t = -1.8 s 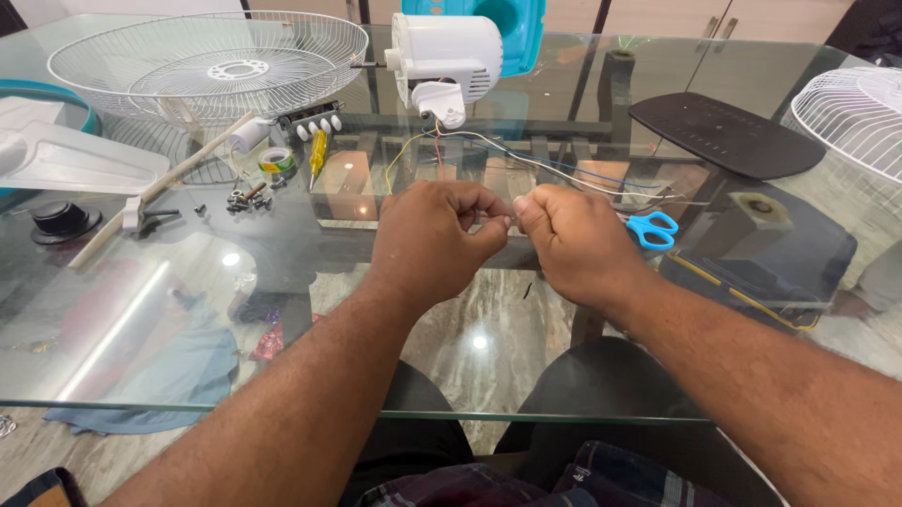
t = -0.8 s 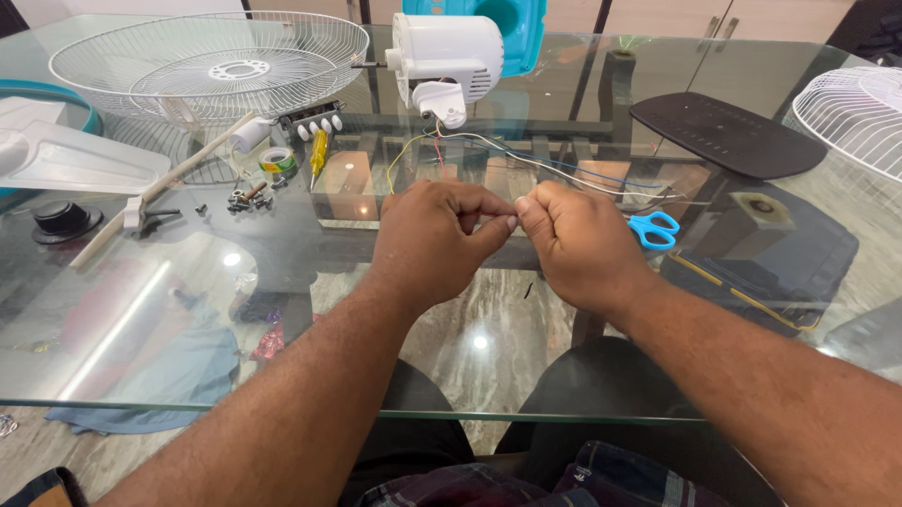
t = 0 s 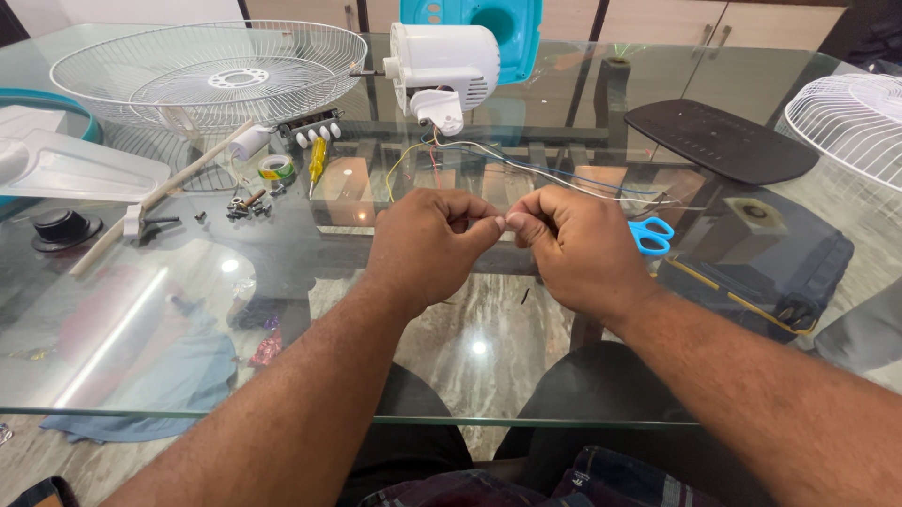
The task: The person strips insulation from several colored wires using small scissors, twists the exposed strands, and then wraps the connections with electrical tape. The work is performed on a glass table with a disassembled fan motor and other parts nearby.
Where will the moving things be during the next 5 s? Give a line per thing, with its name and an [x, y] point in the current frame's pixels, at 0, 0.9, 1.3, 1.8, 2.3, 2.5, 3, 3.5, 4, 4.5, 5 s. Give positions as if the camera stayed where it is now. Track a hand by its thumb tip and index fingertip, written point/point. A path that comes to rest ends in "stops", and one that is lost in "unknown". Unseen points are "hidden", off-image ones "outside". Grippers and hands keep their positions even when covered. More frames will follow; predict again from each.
red motor wire: [435, 179] [432, 182] [429, 182] [437, 179] [434, 179] [436, 179] [434, 175] [439, 168] stops
right hand: [511, 218]/[515, 221] [511, 214]/[513, 221] [519, 198]/[547, 234] [514, 218]/[513, 220] [520, 205]/[533, 231] [520, 196]/[552, 243] [514, 209]/[523, 225] [520, 190]/[521, 190] [526, 187]/[546, 228] [523, 209]/[526, 217] [537, 185]/[555, 220]

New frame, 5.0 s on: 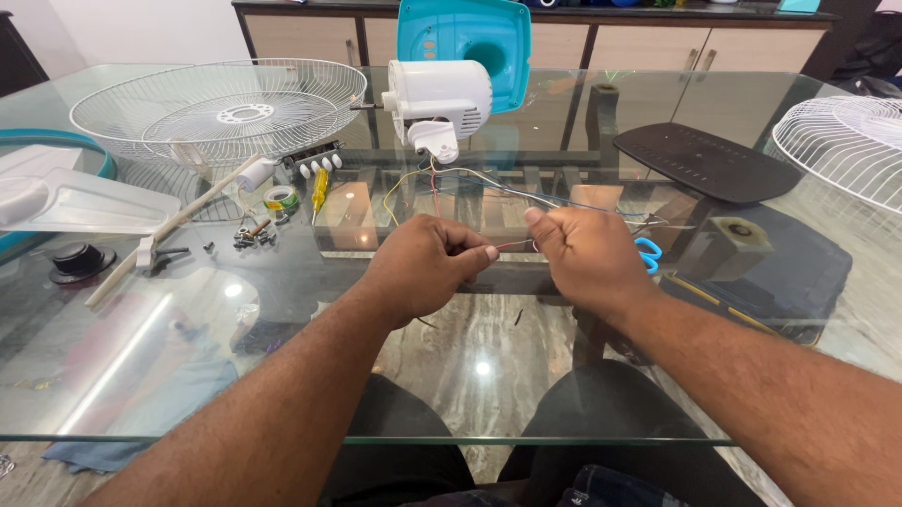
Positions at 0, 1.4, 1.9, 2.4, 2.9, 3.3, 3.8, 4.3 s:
blue-handled scissors: [645, 252] [645, 252] [645, 252] [645, 252] [645, 252] [645, 252] [645, 252] [613, 251]
red motor wire: [435, 203] [485, 228] [541, 185] [526, 189] stops
yellow motor wire: [386, 206] [386, 206] [386, 206] [386, 206] [398, 252] [392, 265] [405, 185] [397, 206]
left hand: [494, 256]/[487, 263] [471, 236]/[471, 208] [390, 244]/[400, 236] [397, 272]/[417, 245] [401, 295]/[402, 285] [398, 310]/[397, 298] [384, 209]/[395, 192] [443, 246]/[444, 242]
right hand: [529, 214]/[548, 247] [544, 222]/[552, 224] [665, 212]/[675, 204] [558, 241]/[553, 195] [504, 300]/[494, 270] [483, 317]/[478, 272] [462, 272]/[432, 234] [630, 258]/[636, 250]

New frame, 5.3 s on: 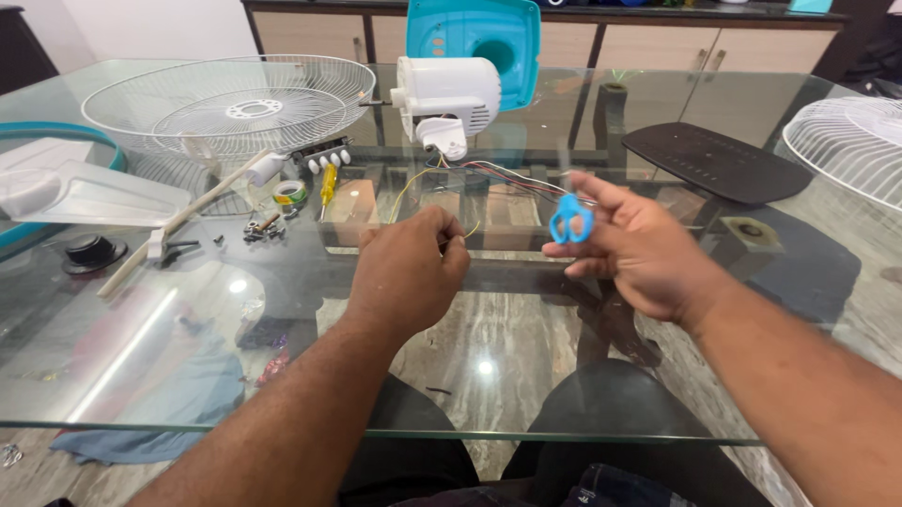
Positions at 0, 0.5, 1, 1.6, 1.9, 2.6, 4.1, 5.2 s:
blue-handled scissors: [569, 211] [589, 210] [540, 253] [499, 272] [499, 272] [490, 259] stops
yellow motor wire: [399, 201] [407, 203] [407, 195] [414, 190] [416, 189] [428, 187] [431, 194] [434, 194]
left hand: [458, 246]/[455, 242] [463, 246]/[461, 244] [470, 240]/[467, 238] [476, 237]/[472, 231] [474, 233]/[470, 232] [462, 227]/[467, 231] [458, 241]/[464, 236] [463, 239]/[466, 234]
right hand: [577, 223]/[567, 188] [590, 226]/[577, 205] [528, 257]/[524, 270] [490, 295]/[490, 304] [487, 298]/[493, 300] [477, 294]/[496, 277] stops

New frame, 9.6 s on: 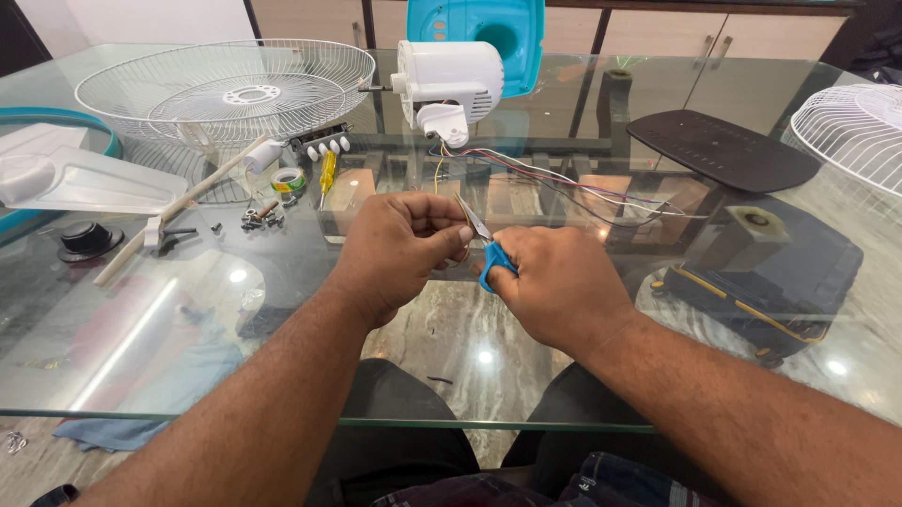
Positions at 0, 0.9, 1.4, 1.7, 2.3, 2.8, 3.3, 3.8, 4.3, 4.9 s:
blue-handled scissors: [492, 248] [491, 246] [490, 248] [492, 248] [490, 248] [493, 245] [518, 227] [560, 244] [549, 246] [543, 243]
yellow motor wire: [435, 180] [437, 182] [436, 183] [437, 181] [436, 179] [437, 179] [436, 178] [435, 179] [453, 188] [456, 191]
right hand: [482, 271]/[501, 267] [484, 275]/[504, 274] [488, 279]/[508, 283] [488, 275]/[503, 276] [482, 276]/[499, 269] [488, 271]/[505, 273] [495, 245]/[520, 220] [554, 268]/[570, 244] [565, 264]/[570, 251] [551, 265]/[564, 247]

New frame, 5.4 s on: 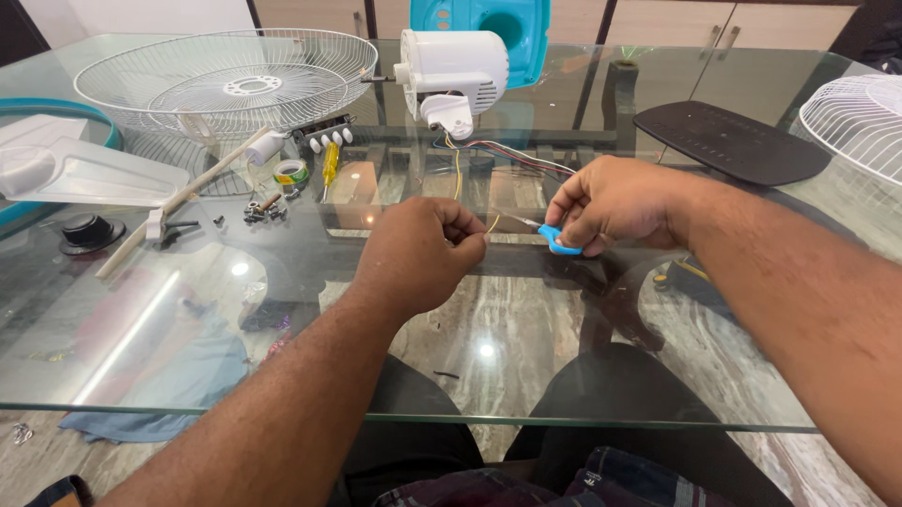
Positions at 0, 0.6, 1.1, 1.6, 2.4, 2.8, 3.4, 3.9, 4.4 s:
blue-handled scissors: [547, 231] [539, 239] [541, 238] [541, 242] [531, 233] [512, 224] [480, 240] [484, 240] [488, 244]
yellow motor wire: [459, 184] [453, 186] [432, 182] [425, 180] [429, 166] [429, 168] [432, 171] stops
left hand: [481, 245]/[474, 241] [487, 255]/[487, 247] [485, 245]/[474, 244] [465, 229]/[460, 231] [456, 214]/[457, 209] [462, 213]/[459, 208] [464, 210]/[467, 205] [467, 217]/[466, 217] [462, 213]/[466, 219]
right hand: [558, 246]/[553, 232] [502, 248]/[508, 237] [501, 245]/[512, 242] [552, 214]/[560, 204] [533, 243]/[517, 226] [498, 241]/[493, 227] [471, 261]/[477, 260] [479, 269]/[497, 261] [479, 269]/[492, 274]

